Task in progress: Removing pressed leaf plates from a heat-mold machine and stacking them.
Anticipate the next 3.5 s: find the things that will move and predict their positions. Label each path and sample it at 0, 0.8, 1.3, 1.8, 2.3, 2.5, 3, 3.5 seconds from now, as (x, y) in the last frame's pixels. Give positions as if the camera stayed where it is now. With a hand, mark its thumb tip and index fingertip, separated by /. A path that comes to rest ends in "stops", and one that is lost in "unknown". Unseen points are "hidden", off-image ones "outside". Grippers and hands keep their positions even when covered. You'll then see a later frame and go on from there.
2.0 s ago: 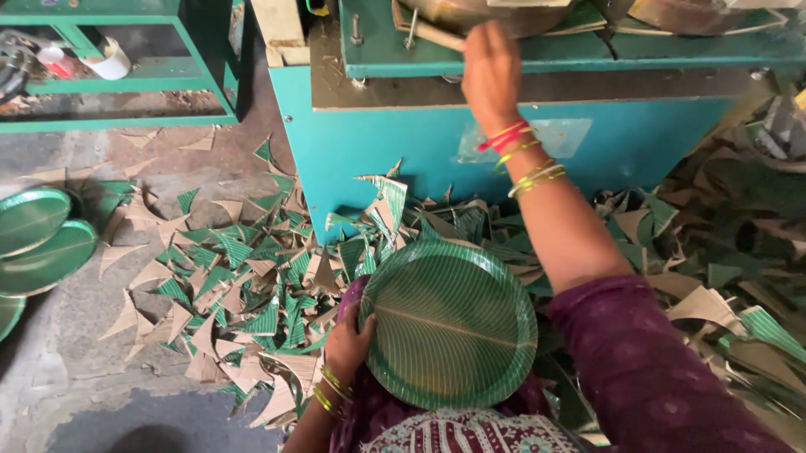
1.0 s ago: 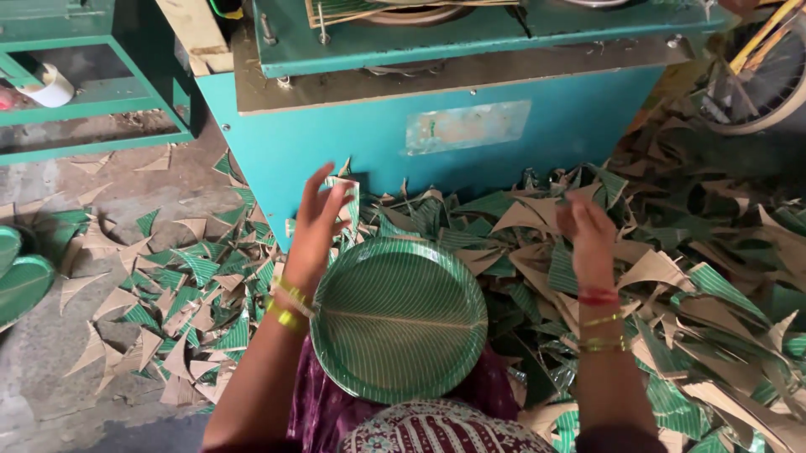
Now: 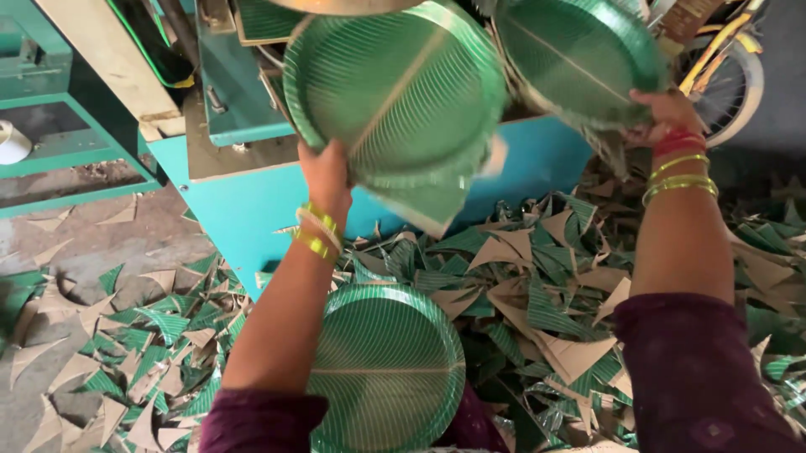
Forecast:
stack of green leaf plates: (384, 369) (384, 369) (384, 369) (384, 369) (380, 357) (380, 359) (373, 365) (342, 355)
green leaf plate: (394, 91) (494, 229) (630, 158) (475, 262) hidden hidden hidden hidden
green leaf plate: (577, 57) (500, 226) (630, 161) (477, 263) (388, 344) (389, 345) (382, 348) (334, 329)
left hand: (340, 140)/(320, 124) (396, 171)/(398, 164) (416, 190)/(435, 203) (315, 187)/(339, 187) (317, 302)/(303, 311) (314, 303)/(300, 304) (285, 320)/(284, 320) (284, 288)/(294, 277)
right hand: (632, 87)/(638, 83) (582, 224)/(604, 180) (681, 246)/(737, 232) (555, 298)/(571, 276) (468, 337)/(472, 312) (474, 338)/(476, 316) (488, 344)/(452, 334) outside/(409, 352)

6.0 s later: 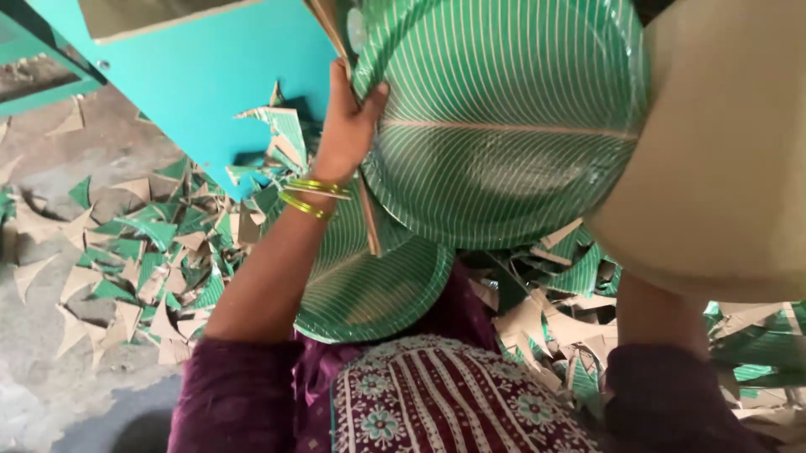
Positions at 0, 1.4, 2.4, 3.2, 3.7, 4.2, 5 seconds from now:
stack of green leaf plates: (368, 271) (368, 271) (368, 271) (361, 285) (352, 260) stops
green leaf plate: (501, 116) (580, 107) (420, 124) hidden hidden hidden hidden
green leaf plate: hidden (578, 142) (424, 137) (362, 284) (352, 260) stops
green leaf plate: hidden hidden hidden hidden outside outside (313, 136)
green leaf plate: hidden hidden hidden hidden hidden outside (480, 117)
left hand: (380, 85)/(358, 60) (456, 97)/(395, 12) (302, 142)/(286, 117) (273, 253)/(271, 235) (248, 59)/(248, 47) outside (269, 186)/(263, 165)

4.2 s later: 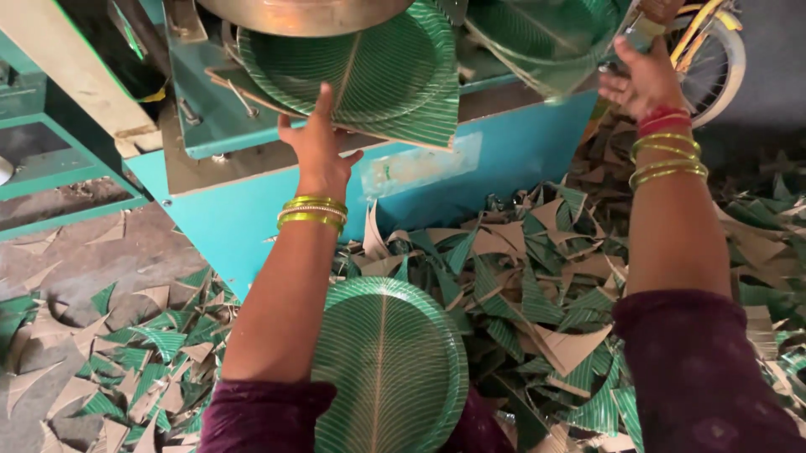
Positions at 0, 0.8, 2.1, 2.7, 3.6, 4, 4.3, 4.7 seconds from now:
stack of green leaf plates: (384, 367) (384, 367) (384, 367) (369, 344) (370, 337) (369, 339) (370, 336) (365, 353)
green leaf plate: (349, 63) (345, 242) (464, 213) hidden hidden hidden hidden hidden
green leaf plate: (544, 28) (495, 215) (463, 204) (373, 335) (375, 337) (372, 338) (372, 336) (365, 353)
left hand: (320, 83)/(292, 107) (295, 279)/(291, 258) (363, 194)/(359, 185) (302, 314)/(278, 291) (291, 313)/(288, 288) (288, 310)/(290, 289) (287, 310)/(285, 290) (262, 201)/(255, 182)
right hand: (620, 39)/(644, 23) (600, 199)/(586, 183) (682, 243)/(663, 227) (477, 291)/(469, 271) (447, 296)/(444, 272) (446, 292)/(443, 271) (457, 280)/(443, 270) (502, 211)/(491, 195)

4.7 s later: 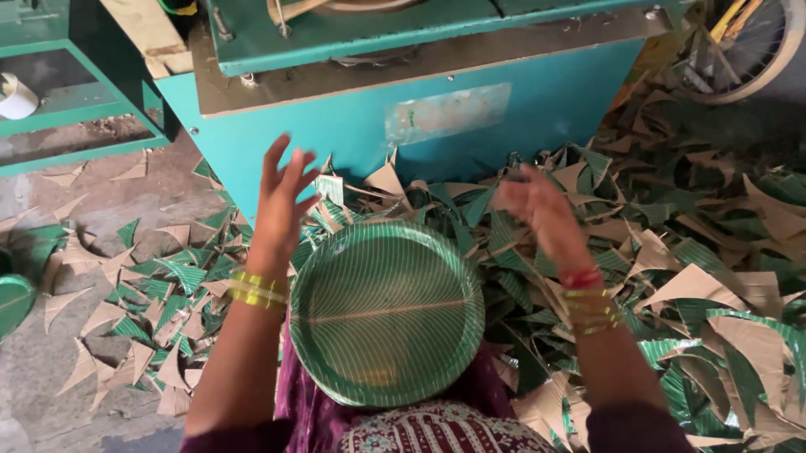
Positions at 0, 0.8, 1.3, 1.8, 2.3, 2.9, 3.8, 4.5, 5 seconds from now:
stack of green leaf plates: (387, 315) (387, 315) (387, 315) (387, 315) (387, 315) (387, 315) (411, 298) outside outside
green leaf plate: hidden (379, 25) (417, 171) (461, 107) (576, 177) (515, 93) hidden hidden hidden
green leaf plate: hidden (585, 25) (579, 169) (632, 185) (574, 185) (515, 93) (412, 298) outside outside
left hand: (296, 158)/(286, 139) (353, 85)/(336, 81) (359, 210)/(353, 188) (399, 146)/(429, 91) (498, 164)/(490, 121) (443, 124)/(402, 108) (338, 286)/(329, 277) outside outside
right hand: (536, 187)/(525, 169) (656, 38)/(675, 28) (649, 162)/(651, 134) (726, 208)/(738, 186) (675, 167)/(684, 153) (554, 201)/(545, 190) (612, 287)/(651, 269) unknown

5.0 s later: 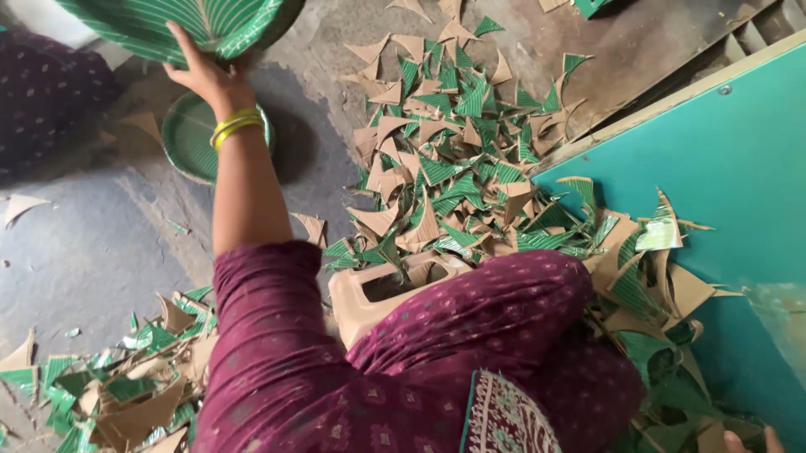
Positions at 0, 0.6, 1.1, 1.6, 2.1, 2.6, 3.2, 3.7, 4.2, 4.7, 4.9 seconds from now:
stack of green leaf plates: (176, 15) outside stops
green leaf plate: hidden hidden (801, 379) (674, 316) (688, 296) hidden hidden hidden hidden hidden hidden
green leaf plate: hidden hidden outside outside (703, 302) outside (725, 280) (609, 330) (601, 328) (597, 322) (590, 323)
left hand: (176, 36)/(170, 55) (702, 220)/(679, 193) (752, 256)/(759, 238) (654, 250)/(701, 233) (649, 237)/(663, 207) (694, 272)/(688, 235) (637, 216)/(635, 201) (595, 243)/(584, 235) (584, 246)/(605, 231) stops

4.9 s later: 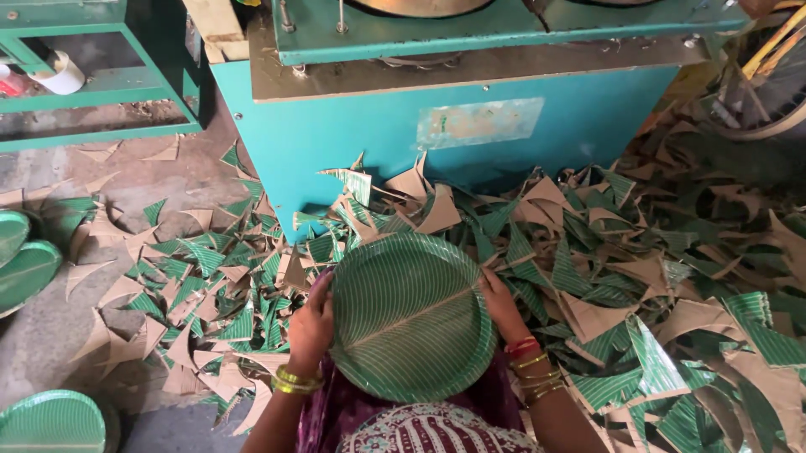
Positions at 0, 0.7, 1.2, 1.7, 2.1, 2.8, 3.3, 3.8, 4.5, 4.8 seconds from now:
left hand: (330, 297)/(329, 275) (290, 258)/(268, 242) (389, 281)/(370, 250) (389, 279)/(370, 254) (389, 275)/(369, 253) (399, 277)/(380, 242) (408, 292)/(396, 262) (407, 296)/(394, 261) (408, 306)/(394, 270) (410, 304)/(396, 271)
right hand: (481, 277)/(482, 264) (567, 256)/(583, 249) (410, 295)/(412, 265) (413, 298)/(414, 269) (414, 297)/(415, 268) (414, 295)/(415, 265) (413, 297)/(415, 268) (419, 298)/(419, 269) (430, 306)/(432, 277) (432, 300)/(435, 269)

